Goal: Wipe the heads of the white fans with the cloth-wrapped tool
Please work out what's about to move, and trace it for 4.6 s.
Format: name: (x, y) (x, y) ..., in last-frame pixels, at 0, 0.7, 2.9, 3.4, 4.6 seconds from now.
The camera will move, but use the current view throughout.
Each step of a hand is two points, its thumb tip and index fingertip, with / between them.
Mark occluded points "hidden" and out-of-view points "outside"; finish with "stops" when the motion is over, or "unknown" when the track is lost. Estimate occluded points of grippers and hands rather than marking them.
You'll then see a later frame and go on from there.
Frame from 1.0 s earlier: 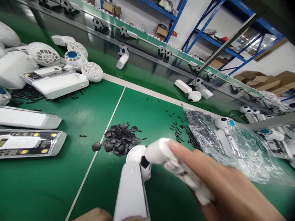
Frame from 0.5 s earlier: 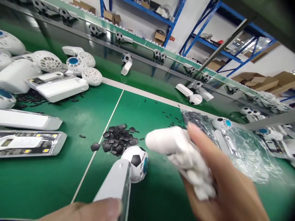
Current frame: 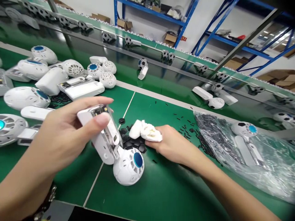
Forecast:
cloth-wrapped hammer with black handle: (147, 132) (165, 140) (193, 140) (149, 136) (198, 129)
white soccer-ball handheld fan: (113, 147) (134, 138) (136, 142) (132, 147) (169, 133)
left hand: (107, 114)/(104, 104) (144, 105)/(134, 100) (146, 111)/(139, 102) (133, 106)/(133, 108) (184, 108)/(181, 111)
right hand: (147, 142)/(157, 145) (145, 151)/(155, 153) (200, 157)/(179, 126) (147, 147)/(153, 147) (183, 138)/(192, 138)

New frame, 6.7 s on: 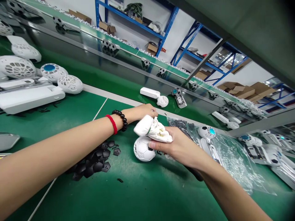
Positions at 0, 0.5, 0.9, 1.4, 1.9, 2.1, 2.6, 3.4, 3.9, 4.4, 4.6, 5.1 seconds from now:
cloth-wrapped hammer with black handle: (158, 133) (202, 135) (257, 138) (267, 145) (255, 141) (224, 144) (119, 143) (158, 127) (152, 130) (157, 125) (151, 130) (149, 131)
white soccer-ball handheld fan: (144, 145) (145, 138) (148, 113) (156, 84) (163, 93) stops
white soccer-ball handheld fan: (155, 96) (155, 96) (155, 96) (155, 96) (159, 99) (144, 100) (132, 108) (138, 117) (141, 123) (141, 118) stops
left hand: (155, 116)/(154, 120) (155, 116)/(154, 120) (145, 86)/(144, 90) (149, 94)/(149, 84) (174, 94)/(169, 90) (156, 81)/(153, 85) (156, 82)/(140, 86) (165, 78)/(142, 90) (170, 77)/(153, 92) (161, 74)/(146, 90) (159, 75)/(141, 90) (161, 76)/(145, 89)

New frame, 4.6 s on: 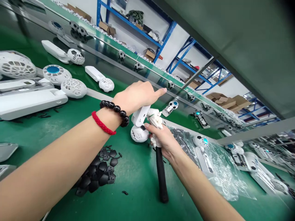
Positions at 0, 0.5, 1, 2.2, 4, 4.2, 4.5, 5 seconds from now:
cloth-wrapped hammer with black handle: (157, 140) (155, 141) (166, 127) (113, 155) (151, 140) (152, 140) (158, 137) (192, 137)
white soccer-ball handheld fan: (140, 124) (140, 125) (142, 125) (137, 120) hidden hidden (137, 123) (139, 143)
left hand: (167, 89)/(147, 100) (170, 91)/(151, 99) (167, 89)/(151, 98) (157, 86)/(144, 93) unknown
right hand: (143, 123)/(148, 123) (142, 125)/(145, 127) (164, 135)/(163, 116) (111, 165)/(121, 167) (137, 124)/(139, 125) (139, 125)/(142, 126) (147, 124)/(150, 126) (180, 125)/(183, 121)

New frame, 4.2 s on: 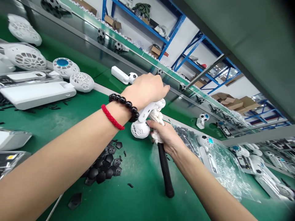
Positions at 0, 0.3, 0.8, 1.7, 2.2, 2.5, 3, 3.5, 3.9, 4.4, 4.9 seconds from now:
cloth-wrapped hammer with black handle: (158, 136) (165, 134) (200, 136) (167, 142) (174, 141) (186, 128) (187, 126) (173, 130) (133, 155) (140, 154) (163, 131)
white soccer-ball handheld fan: hidden (142, 120) (149, 140) (155, 123) (154, 122) (152, 121) (150, 120) (149, 120) (144, 119) (142, 121) (140, 130)
right hand: (146, 121)/(148, 123) (154, 120)/(157, 123) (188, 123)/(191, 120) (157, 126)/(162, 126) (168, 124)/(170, 125) (180, 142)/(182, 117) (182, 136)/(192, 113) (178, 144)/(173, 118) (133, 162)/(139, 165) (134, 170)/(139, 170) (150, 138)/(152, 136)

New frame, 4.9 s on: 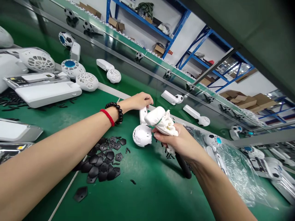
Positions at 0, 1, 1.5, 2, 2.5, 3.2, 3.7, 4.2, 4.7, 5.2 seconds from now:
cloth-wrapped hammer with black handle: (166, 128) (171, 135) (157, 146) (159, 145) (175, 131) (164, 128) (163, 151) (242, 148) hidden hidden
white soccer-ball handheld fan: (143, 128) (142, 125) (133, 123) (136, 123) (147, 124) (144, 133) (144, 129) (155, 116) (205, 116) (205, 116)
white soccer-ball handheld fan: (109, 70) (109, 70) (109, 70) (109, 70) (109, 70) (109, 70) (109, 70) (109, 70) (109, 70) (174, 98)
left hand: (152, 102)/(152, 105) (151, 102)/(152, 106) (143, 101)/(147, 102) (147, 99)/(147, 101) (152, 97)/(153, 101) (151, 106)/(151, 109) (150, 106)/(151, 109) (160, 94)/(155, 97) (178, 95)/(182, 90) (162, 97)/(163, 90)
right hand: (153, 135)/(155, 133) (158, 139)/(166, 145) (153, 155)/(159, 156) (155, 154)/(167, 157) (164, 139)/(172, 142) (152, 137)/(156, 138) (180, 166)/(161, 142) (221, 152)/(291, 136) unknown

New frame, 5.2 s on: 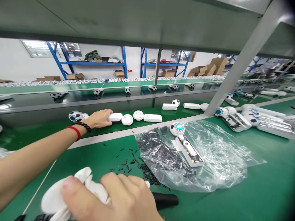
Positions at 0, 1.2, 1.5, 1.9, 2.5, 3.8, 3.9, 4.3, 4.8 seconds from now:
cloth-wrapped hammer with black handle: hidden (44, 212) (91, 149) (95, 148) (91, 145) outside (49, 217) (55, 194) (75, 169)
white soccer-ball handheld fan: (120, 118) (101, 131) (108, 142) (109, 142) (110, 141) (112, 145) (112, 146) (110, 145) (117, 156)
left hand: (112, 121)/(113, 114) (65, 127)/(74, 126) (69, 131)/(71, 133) (74, 129)/(75, 133) (72, 130)/(75, 134) (72, 134)/(73, 140) (75, 135)/(73, 143) (85, 143)/(81, 148) (86, 146)/(83, 149)

